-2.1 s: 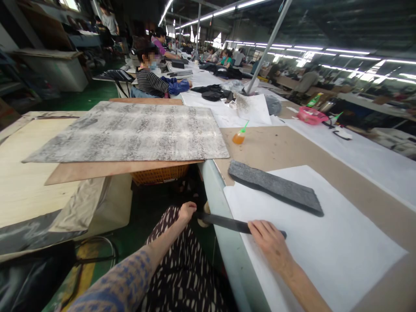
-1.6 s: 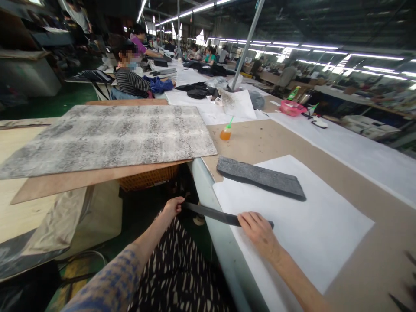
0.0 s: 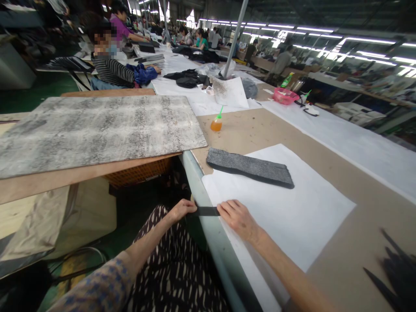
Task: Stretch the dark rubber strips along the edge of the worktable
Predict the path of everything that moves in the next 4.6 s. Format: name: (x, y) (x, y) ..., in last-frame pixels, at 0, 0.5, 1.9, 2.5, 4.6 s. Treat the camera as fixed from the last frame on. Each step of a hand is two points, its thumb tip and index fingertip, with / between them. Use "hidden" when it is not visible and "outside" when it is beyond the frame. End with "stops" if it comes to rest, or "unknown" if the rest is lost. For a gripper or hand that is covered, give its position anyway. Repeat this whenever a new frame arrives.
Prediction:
dark rubber strip: (207, 211) (209, 212) (213, 212) (230, 223) hidden
left hand: (198, 209)/(197, 214) (196, 209)/(194, 215) (209, 209)/(204, 220) (217, 216)/(214, 224) (223, 207)/(224, 203)
right hand: (226, 211)/(220, 208) (233, 214)/(225, 210) (214, 210)/(217, 217) (287, 226)/(289, 235) outside

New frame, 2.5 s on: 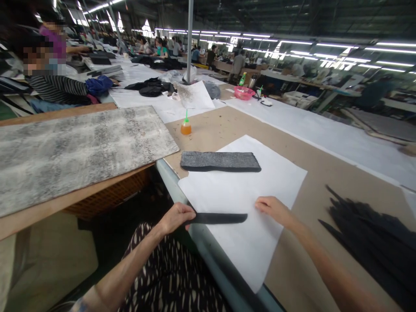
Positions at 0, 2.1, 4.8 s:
left hand: (195, 216)/(195, 224) (198, 205)/(199, 202) (204, 176)/(204, 165)
right hand: (257, 205)/(261, 213) (357, 218)/(349, 212) unknown

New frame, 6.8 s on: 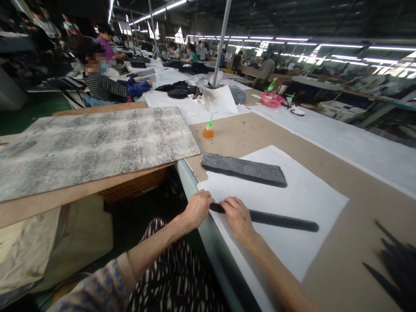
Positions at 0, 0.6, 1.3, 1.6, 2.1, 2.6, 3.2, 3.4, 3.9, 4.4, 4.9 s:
dark rubber strip: (261, 218) (261, 216) (264, 220) (251, 213) (244, 212) (233, 215) (222, 215) (224, 217) (224, 219) (204, 221) (204, 223)
left hand: (210, 203)/(213, 207) (209, 212)/(214, 210) (195, 206)/(204, 204) (202, 203)/(201, 212) (198, 205)/(197, 212) (188, 210)/(187, 215) (188, 208)/(188, 214) (207, 211)/(205, 220) (207, 215)/(206, 220) (185, 219)/(183, 225) (186, 220)/(183, 225)
right hand: (225, 206)/(219, 205) (224, 211)/(220, 208) (227, 213)/(219, 208) (213, 212)/(207, 208) (228, 212)/(220, 209) (240, 215)/(231, 212) (218, 216)/(213, 216) (217, 216)/(214, 218) (248, 220)/(238, 217) (221, 221)/(216, 220) (222, 221)/(217, 219)

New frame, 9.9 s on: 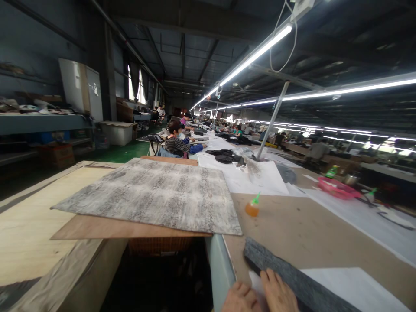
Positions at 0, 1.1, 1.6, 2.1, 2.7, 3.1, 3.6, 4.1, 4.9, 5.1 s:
left hand: (259, 307)/(254, 309) outside/(262, 304) outside/(283, 304) (273, 311)/(288, 300) outside outside outside outside outside outside
right hand: (277, 285)/(265, 282) (276, 285)/(274, 290) unknown

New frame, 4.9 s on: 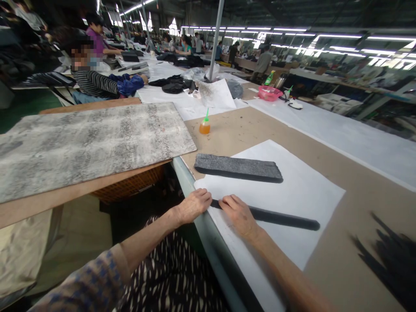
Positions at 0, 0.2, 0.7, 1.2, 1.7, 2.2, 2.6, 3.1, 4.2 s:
dark rubber strip: (261, 214) (261, 215) (261, 215) (254, 219) (247, 218) (235, 219) (220, 218) (217, 220) (206, 221)
left hand: (207, 206)/(210, 205) (206, 206)/(212, 203) (195, 205)/(208, 201) (200, 201)/(199, 212) (197, 206)/(196, 214) (187, 210)/(186, 215) (181, 215)/(179, 220) (173, 204)/(173, 207) (188, 220)/(187, 224)
right hand: (225, 206)/(218, 205) (224, 208)/(217, 203) (226, 209)/(217, 204) (215, 213)/(207, 207) (229, 215)/(222, 211) (239, 220)/(229, 215) (220, 219)/(212, 217) (217, 220)/(210, 218) (227, 219)/(220, 217)

